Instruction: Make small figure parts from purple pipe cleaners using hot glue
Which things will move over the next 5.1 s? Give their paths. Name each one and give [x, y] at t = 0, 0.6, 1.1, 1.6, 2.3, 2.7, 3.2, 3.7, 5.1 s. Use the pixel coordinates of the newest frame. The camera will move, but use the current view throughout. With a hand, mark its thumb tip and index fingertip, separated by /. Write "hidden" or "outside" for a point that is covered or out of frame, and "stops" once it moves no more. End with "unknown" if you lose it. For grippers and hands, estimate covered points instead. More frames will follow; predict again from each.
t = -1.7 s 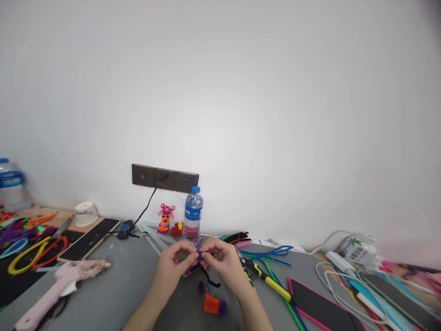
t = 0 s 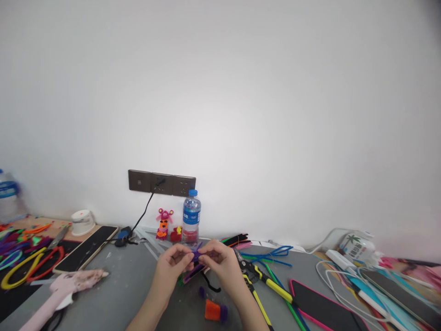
small coiled purple pipe cleaner piece: [196, 255] [196, 251] [196, 255] [174, 246] [169, 258] [181, 262] [176, 262] [143, 245] [171, 259]
purple pipe cleaner: hidden hidden hidden [195, 252] [195, 252] [195, 256] [196, 253] [178, 229] [218, 248]
left hand: [193, 253]/[190, 255] [192, 253]/[190, 254] [201, 266]/[196, 251] [185, 245]/[183, 243] [187, 247]/[172, 264] [197, 262]/[194, 261] [191, 253]/[189, 263] [159, 232]/[155, 241] [180, 251]/[182, 256]
right hand: [199, 257]/[199, 254] [201, 251]/[199, 247] [207, 250]/[202, 244] [205, 261]/[205, 265] [202, 273]/[191, 268] [204, 259]/[201, 261] [198, 257]/[199, 263] [194, 259]/[192, 251] [214, 239]/[212, 257]

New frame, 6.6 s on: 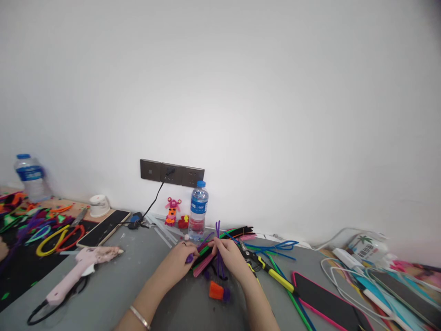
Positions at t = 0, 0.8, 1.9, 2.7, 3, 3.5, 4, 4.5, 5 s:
small coiled purple pipe cleaner piece: [189, 258] [188, 246] [174, 255] stops
purple pipe cleaner: [218, 246] [227, 233] [215, 241] [198, 217] [214, 233] [212, 240] stops
pair of purple pipe cleaners: [220, 252] [228, 232] [218, 236] [227, 252] [224, 238] stops
left hand: [193, 256]/[202, 261] [197, 240]/[199, 240] [208, 257]/[208, 259] [194, 234]/[193, 237] [209, 252]/[206, 252] [218, 265]/[210, 268] [218, 267]/[211, 274] [217, 264]/[210, 270] [215, 259]/[208, 265]
right hand: [210, 235]/[213, 256] [225, 226]/[221, 236] [208, 236]/[205, 239] [224, 235]/[227, 233] [211, 235]/[209, 247] [210, 236]/[209, 246] [208, 235]/[207, 243] stops

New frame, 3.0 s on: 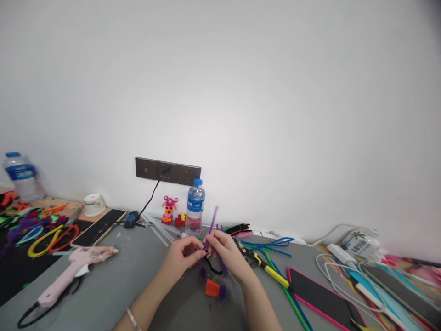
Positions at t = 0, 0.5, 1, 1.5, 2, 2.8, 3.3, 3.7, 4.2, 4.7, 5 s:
purple pipe cleaner: [210, 231] [208, 239] [206, 239] [208, 238] [208, 238] [217, 240] [205, 244] [199, 249] [196, 249] [199, 246] [201, 246]
left hand: [205, 250]/[202, 251] [214, 263]/[206, 266] [213, 265]/[207, 272] [213, 262]/[206, 268] [211, 257]/[204, 264] [206, 249]/[200, 255] [195, 235]/[195, 237] [192, 233]/[191, 236] [195, 239]/[195, 232] [197, 241]/[192, 241] [200, 243]/[195, 244]
right hand: [207, 234]/[205, 245] [206, 234]/[205, 244] [203, 233]/[203, 241] [206, 233]/[205, 237] [206, 235]/[205, 238] [212, 229]/[205, 228] [207, 233]/[201, 249] [207, 233]/[216, 258] [198, 245]/[209, 266] [202, 240]/[215, 259] [202, 240]/[215, 257]

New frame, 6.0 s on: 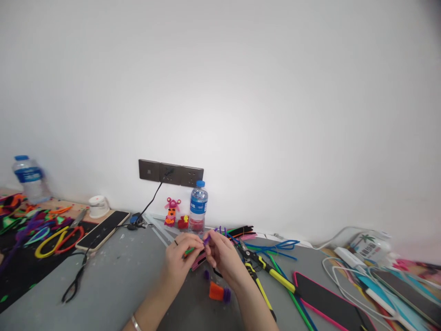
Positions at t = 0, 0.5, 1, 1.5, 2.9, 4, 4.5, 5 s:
purple pipe cleaner: [206, 242] [209, 242] [212, 244] [213, 244] [209, 245] [206, 237] [198, 227] [198, 226]
blue pipe cleaner: hidden hidden hidden hidden hidden hidden [259, 247] [256, 237]
left hand: [201, 245]/[204, 251] [202, 248]/[206, 255] [205, 249]/[206, 256] [206, 251]/[208, 257] [205, 247]/[207, 259] [205, 242]/[210, 251] [198, 236]/[202, 236] [196, 234]/[200, 239]
right hand: [211, 229]/[203, 239] [215, 226]/[204, 240] [214, 229]/[206, 240] [215, 229]/[206, 238] [209, 236]/[207, 223] [225, 229]/[224, 229] [251, 278]/[250, 251] unknown

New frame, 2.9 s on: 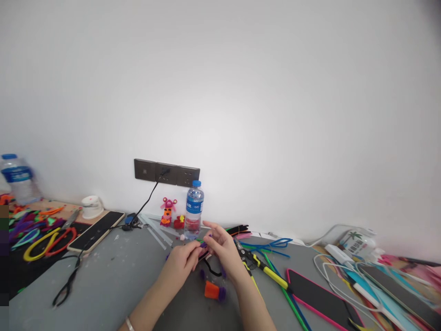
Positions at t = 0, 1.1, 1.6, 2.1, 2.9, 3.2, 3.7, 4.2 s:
purple pipe cleaner: [204, 245] [202, 237] [194, 226] stops
yellow and black pliers: [255, 267] [255, 267] [254, 271] [254, 260] [257, 234] [249, 241] [266, 257] [266, 267]
blue pipe cleaner: hidden hidden [254, 246] [250, 236] [244, 218] [248, 211] [246, 231] [225, 219]
left hand: [201, 246]/[202, 259] [200, 241]/[205, 250] [193, 235]/[197, 235] [192, 234]/[196, 238] [192, 235]/[196, 239] stops
right hand: [204, 235]/[203, 222] [221, 229]/[220, 228] [245, 276]/[244, 250] unknown

